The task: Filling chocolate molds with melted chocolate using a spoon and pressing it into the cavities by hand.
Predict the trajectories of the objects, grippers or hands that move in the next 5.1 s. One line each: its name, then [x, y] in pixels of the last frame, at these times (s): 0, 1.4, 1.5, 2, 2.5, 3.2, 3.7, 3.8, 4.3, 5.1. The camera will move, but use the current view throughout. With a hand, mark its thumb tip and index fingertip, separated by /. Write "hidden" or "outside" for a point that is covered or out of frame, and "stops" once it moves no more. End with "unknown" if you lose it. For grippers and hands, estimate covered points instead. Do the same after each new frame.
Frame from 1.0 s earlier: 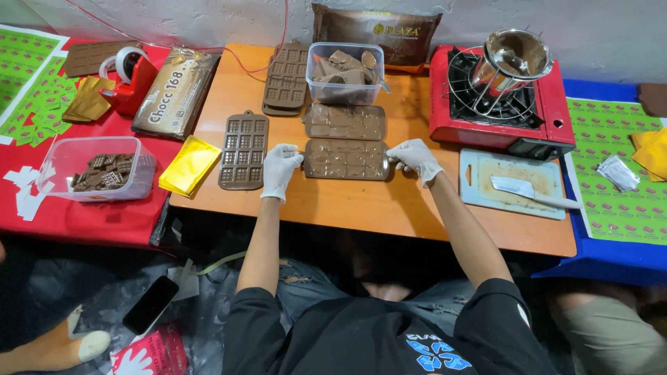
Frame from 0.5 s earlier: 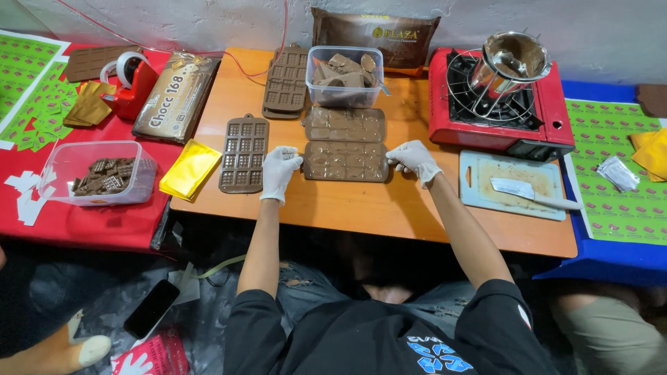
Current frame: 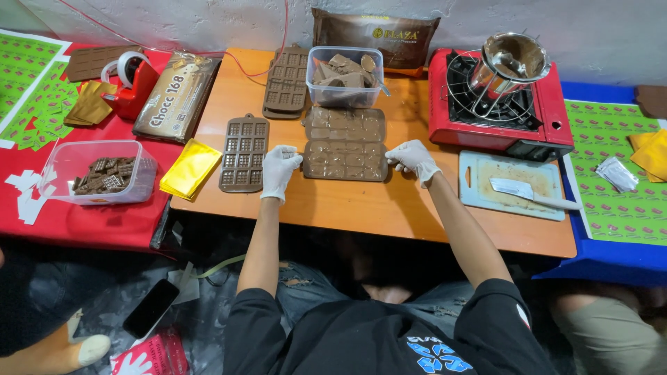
left hand: [302, 158]/[294, 149] [404, 210]/[398, 202] [405, 210]/[398, 202] [399, 205]/[397, 199] [392, 204]/[391, 202] [387, 201]/[385, 203] [377, 191]/[376, 197] [375, 192]/[375, 197] [398, 203]/[395, 196] [398, 207]/[400, 202]
right hand: [385, 157]/[388, 157] [410, 184]/[402, 176] [409, 187]/[402, 179] [410, 190]/[402, 177] [412, 193]/[403, 181] [419, 192]/[409, 181] [426, 195]/[414, 185] [430, 198]/[416, 184] [422, 199]/[404, 181] [418, 197]/[404, 184]

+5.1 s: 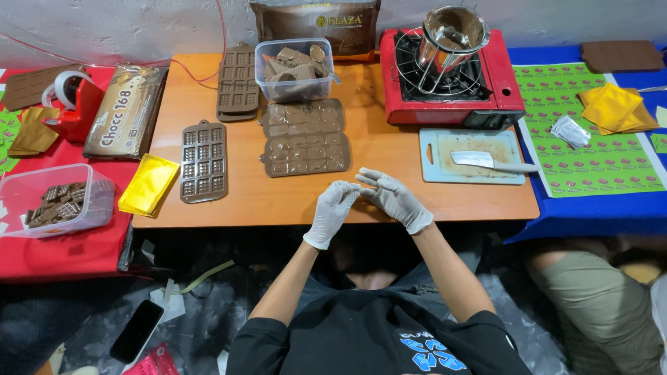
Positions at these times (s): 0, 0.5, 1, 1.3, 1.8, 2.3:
left hand: [359, 193]/[359, 188] [346, 196]/[343, 185] [348, 201]/[345, 184] [348, 203]/[347, 183] [348, 202]/[347, 183] [339, 201]/[339, 189]
right hand: [378, 181]/[364, 170] [369, 189]/[365, 169] [361, 196]/[368, 170] [361, 197]/[367, 169] [361, 197]/[367, 169] [390, 194]/[387, 172]

